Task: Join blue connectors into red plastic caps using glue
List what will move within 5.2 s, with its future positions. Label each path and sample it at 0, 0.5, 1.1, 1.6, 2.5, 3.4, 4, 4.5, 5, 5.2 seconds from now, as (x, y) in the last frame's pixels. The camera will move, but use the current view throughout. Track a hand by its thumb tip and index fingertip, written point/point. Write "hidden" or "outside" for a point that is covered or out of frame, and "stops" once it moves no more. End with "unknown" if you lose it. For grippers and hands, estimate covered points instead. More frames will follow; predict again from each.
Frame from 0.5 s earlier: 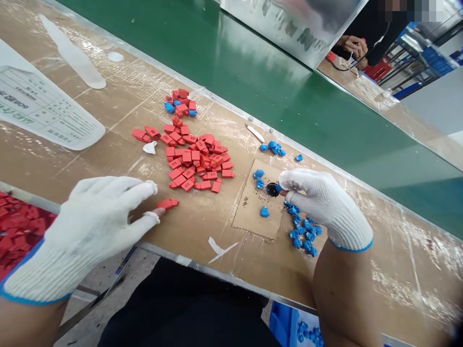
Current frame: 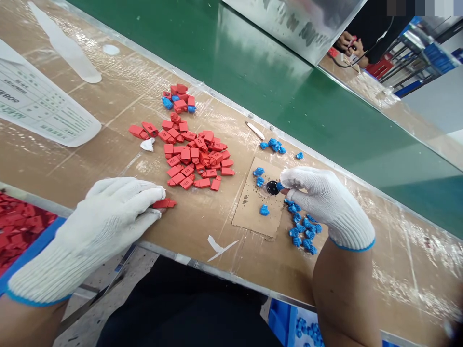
red plastic cap: (163, 203) (197, 173) (251, 126) (252, 129) (263, 141) (276, 160) (276, 158) (297, 184) (298, 191) (298, 188)
blue connector: (280, 186) (284, 183) (282, 187) (281, 187) (303, 179) (335, 172) (319, 167) (313, 188) (306, 198) (303, 197)
right hand: (299, 192)/(289, 193) (298, 190)/(295, 192) (287, 189)/(291, 176) (286, 189)/(291, 179) (307, 183)/(330, 170) (339, 177)/(368, 171) (323, 167)/(339, 161) (319, 193)/(342, 192) (315, 200)/(334, 206) (309, 200)/(323, 207)

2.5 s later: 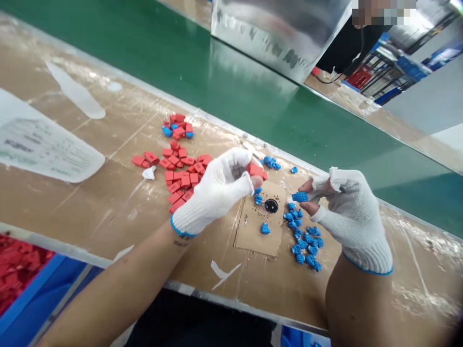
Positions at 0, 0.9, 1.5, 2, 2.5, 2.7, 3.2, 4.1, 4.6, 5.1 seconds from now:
red plastic cap: (258, 173) (277, 189) (274, 187) (298, 212) (297, 219) (296, 217) (310, 223) (311, 233) hidden (329, 220)
blue connector: (300, 197) (324, 195) (311, 190) (306, 210) (302, 220) (298, 219) (293, 223) (285, 226) (281, 228) (288, 225)
left hand: (267, 179)/(256, 175) (276, 199)/(277, 186) (279, 178)/(277, 182) (276, 214)/(291, 208) (278, 217)/(292, 219) (280, 219)/(295, 218) (295, 215)/(290, 215) (313, 245)/(298, 256) (273, 236)/(274, 224) (283, 222)/(284, 208)
right hand: (302, 203)/(322, 191) (329, 202)/(353, 199) (315, 193)/(327, 188) (313, 218)/(333, 220) (310, 227)/(327, 234) (305, 225)/(317, 235) (298, 234)/(314, 254) unknown

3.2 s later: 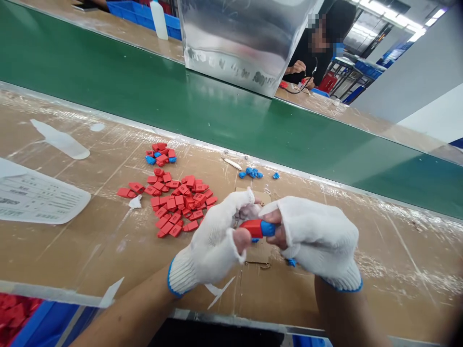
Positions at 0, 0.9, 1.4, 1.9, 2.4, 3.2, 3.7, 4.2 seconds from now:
red plastic cap: (252, 228) hidden hidden hidden (309, 198) (330, 188) stops
blue connector: (268, 228) (258, 232) (253, 234) (260, 231) (289, 215) (334, 192) stops
blue connector: hidden hidden hidden hidden hidden hidden (274, 211) (257, 217)
left hand: (259, 222)/(262, 222) (281, 245)/(276, 258) (239, 243)/(244, 232) (250, 229)/(250, 217) (196, 191)/(200, 184) (200, 189)/(201, 187) (233, 199)/(242, 197) (262, 219)/(248, 231)
right hand: (266, 238)/(277, 253) (351, 282)/(265, 247) (258, 249)/(264, 246) (255, 227)/(265, 240) unknown

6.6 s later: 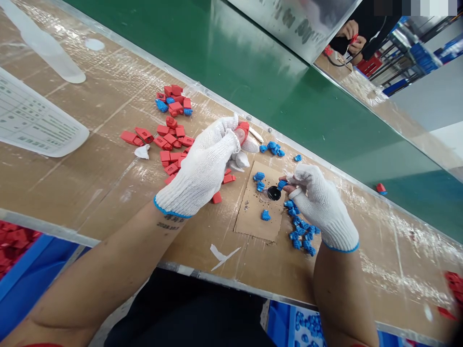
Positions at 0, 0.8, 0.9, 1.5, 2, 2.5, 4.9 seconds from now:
red plastic cap: (243, 128) (245, 130) (249, 135) (275, 172) (275, 180) (286, 208) outside
blue connector: (282, 184) (288, 185) (293, 186) (332, 195) (347, 204) (321, 207) outside
left hand: (244, 127)/(245, 139) (247, 131)/(248, 141) (253, 140)/(254, 144) (287, 185)/(281, 181) (297, 186)/(282, 169) (312, 204)/(291, 203) (208, 126)/(203, 134)
right hand: (288, 187)/(289, 178) (293, 188)/(298, 181) (296, 189)/(307, 182) (335, 199)/(371, 194) (359, 213)/(403, 208) (327, 215)/(378, 210) unknown

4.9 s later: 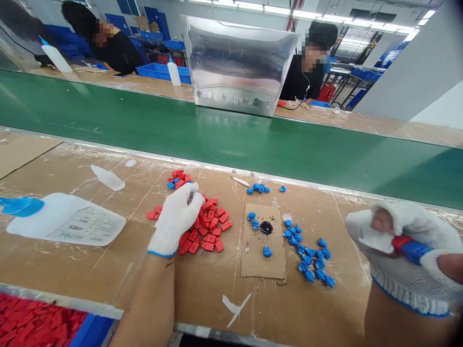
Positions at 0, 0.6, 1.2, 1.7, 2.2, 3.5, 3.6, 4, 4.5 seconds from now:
red plastic cap: (402, 244) (352, 207) (332, 193) stops
blue connector: (417, 253) (351, 207) (326, 191) stops
red plastic cap: hidden hidden hidden (209, 194) (218, 197) (225, 198) stops
blue connector: hidden hidden hidden hidden (309, 206) (270, 226) (270, 226) (268, 228) (271, 225)
left hand: (200, 193)/(199, 199) (210, 203)/(210, 197) (204, 204)/(209, 197) (214, 199)/(210, 187) (221, 198)/(219, 193) (225, 193)/(221, 201) stops
right hand: (447, 244)/(380, 233) (313, 166)/(311, 168) (347, 175)/(345, 170) (322, 235)/(308, 231) (312, 212)/(302, 209) (277, 226)/(269, 230) (277, 226)/(268, 230) (279, 229)/(267, 232) (284, 226)/(269, 227)

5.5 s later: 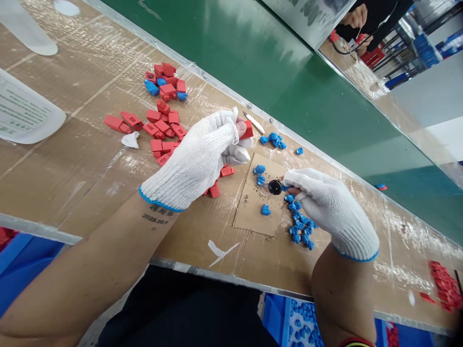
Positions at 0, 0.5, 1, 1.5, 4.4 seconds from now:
red plastic cap: (247, 129) (280, 173) (293, 192) (296, 193) hidden
blue connector: (285, 187) (330, 185) (335, 202) (313, 198) hidden
left hand: (250, 123)/(240, 133) (286, 190)/(282, 164) (300, 174)/(286, 210) (307, 178)/(287, 206) unknown
right hand: (301, 193)/(281, 188) (326, 185)/(328, 181) (330, 202)/(335, 214) (312, 198)/(310, 210) (382, 130)/(368, 131)

